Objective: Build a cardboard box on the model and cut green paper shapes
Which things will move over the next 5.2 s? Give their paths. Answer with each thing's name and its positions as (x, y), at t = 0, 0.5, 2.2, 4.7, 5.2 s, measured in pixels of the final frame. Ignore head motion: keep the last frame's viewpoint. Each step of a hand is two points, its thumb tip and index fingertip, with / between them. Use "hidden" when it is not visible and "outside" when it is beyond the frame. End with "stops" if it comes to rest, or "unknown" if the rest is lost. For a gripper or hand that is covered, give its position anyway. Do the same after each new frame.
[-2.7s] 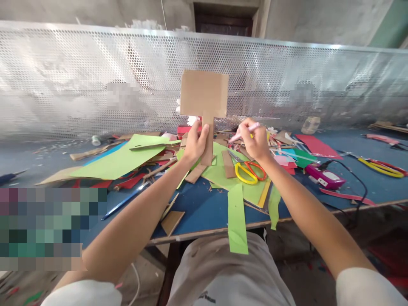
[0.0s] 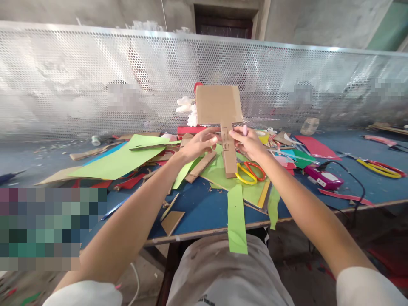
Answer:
square cardboard panel: (219, 105) (206, 96) (203, 127) stops
cardboard strip with pen marks: (228, 150) (219, 141) (245, 123) (240, 103) (239, 102)
pink pen: (245, 131) (243, 139) (219, 161) stops
left hand: (219, 138)/(221, 133) (223, 141)/(223, 134) (186, 119)/(198, 125) (196, 120)/(191, 119) (195, 120)/(190, 119)
right hand: (226, 131)/(230, 134) (239, 119)/(230, 134) (259, 112)/(263, 121) unknown

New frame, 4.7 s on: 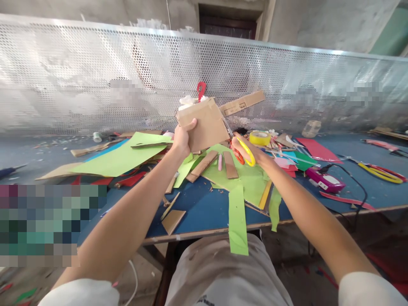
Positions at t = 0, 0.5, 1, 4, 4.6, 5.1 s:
square cardboard panel: (204, 125) (203, 125) (204, 126) (195, 162) (194, 164) (196, 170)
cardboard strip with pen marks: (243, 103) (243, 103) (243, 102) (214, 120) (213, 119) (196, 118)
scissors with yellow and orange handles: hidden hidden (239, 146) (238, 160) (234, 159) (241, 148)
left hand: (198, 119)/(193, 118) (198, 119)/(193, 118) (198, 119)/(194, 118) (206, 125)/(197, 135) (202, 127)/(197, 136) (193, 128)/(192, 129)

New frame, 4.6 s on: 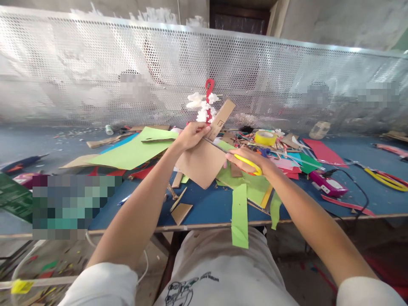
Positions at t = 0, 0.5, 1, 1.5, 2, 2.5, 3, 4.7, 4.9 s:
cardboard strip with pen marks: (221, 120) (205, 117) (227, 139) (224, 137) (207, 119) (202, 114) stops
scissors with yellow and orange handles: (240, 160) (247, 149) (250, 140) (245, 143) (239, 147) (243, 151) (242, 151) (239, 153) (238, 154)
left hand: (210, 127)/(205, 135) (201, 127)/(200, 128) unknown
right hand: (223, 157)/(228, 166) (236, 145)/(241, 150) (236, 144)/(245, 136) (232, 147)/(240, 139) (230, 146)/(233, 146) (231, 147)/(237, 151) (231, 147)/(236, 152) (226, 146)/(232, 154) (226, 146)/(228, 153)

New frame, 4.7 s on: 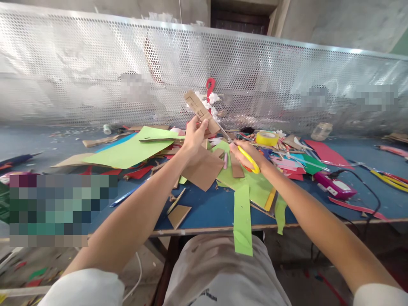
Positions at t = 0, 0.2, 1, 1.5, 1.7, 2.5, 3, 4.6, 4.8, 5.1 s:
cardboard strip with pen marks: (202, 113) (204, 113) (206, 112) (206, 113) (208, 114) (208, 119) (208, 119) (216, 126) stops
left hand: (210, 117)/(207, 121) (212, 119)/(210, 120) (215, 121)/(214, 120) (216, 120)/(214, 121) (218, 122)/(216, 121) (211, 117)/(210, 118) (212, 118)/(211, 118) (217, 121)/(216, 121) stops

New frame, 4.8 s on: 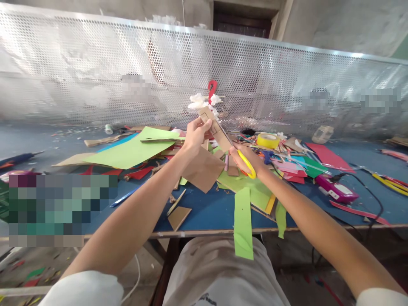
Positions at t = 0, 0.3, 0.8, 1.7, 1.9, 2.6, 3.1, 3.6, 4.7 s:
cardboard strip with pen marks: (216, 130) (218, 130) (217, 131) (220, 135) (220, 136) (222, 137) (222, 141) (228, 149) (228, 156)
scissors with yellow and orange handles: (242, 156) (242, 157) (240, 157) (241, 157) (242, 156) (242, 156) (240, 157) (242, 151) (254, 173)
left hand: (215, 119)/(213, 122) (217, 121)/(215, 123) (217, 122)/(216, 124) (220, 127)/(218, 129) (220, 126)/(218, 129) (223, 125)/(219, 129) (219, 123)/(215, 128) (228, 127)/(220, 132) (227, 134)/(222, 134)
right hand: (228, 146)/(230, 157) (227, 146)/(227, 153) (226, 146)/(229, 157) (229, 144)/(232, 155) (229, 144)/(233, 156) (230, 142)/(235, 156) (227, 144)/(233, 157) (234, 136)/(230, 155) (224, 153)/(223, 152)

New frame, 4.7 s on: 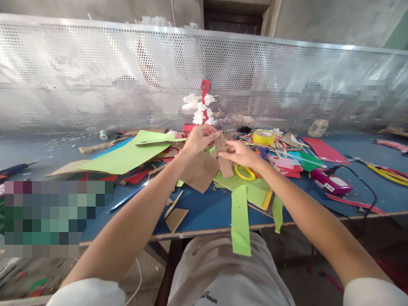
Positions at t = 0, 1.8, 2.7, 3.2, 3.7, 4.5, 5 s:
cardboard strip with pen marks: (223, 156) (273, 128) (227, 148) (224, 152) (227, 145) (229, 149) (227, 150)
plain cardboard strip: hidden (201, 171) (213, 165) (210, 163) (214, 154) (225, 149) (222, 152)
plain cardboard strip: (228, 167) (228, 167) (228, 167) (228, 165) (228, 157) (234, 152) (232, 154)
left hand: (221, 133)/(216, 134) (217, 160)/(215, 155) (220, 152)/(216, 151) (215, 151)/(211, 150) (218, 145)/(214, 145) (231, 149)/(230, 122) (232, 146)/(234, 126)
right hand: (219, 152)/(218, 151) (262, 128)/(264, 116) (231, 158)/(226, 146) (221, 162)/(225, 153) (223, 151)/(220, 140) (224, 155)/(222, 133) (222, 157)/(219, 135)

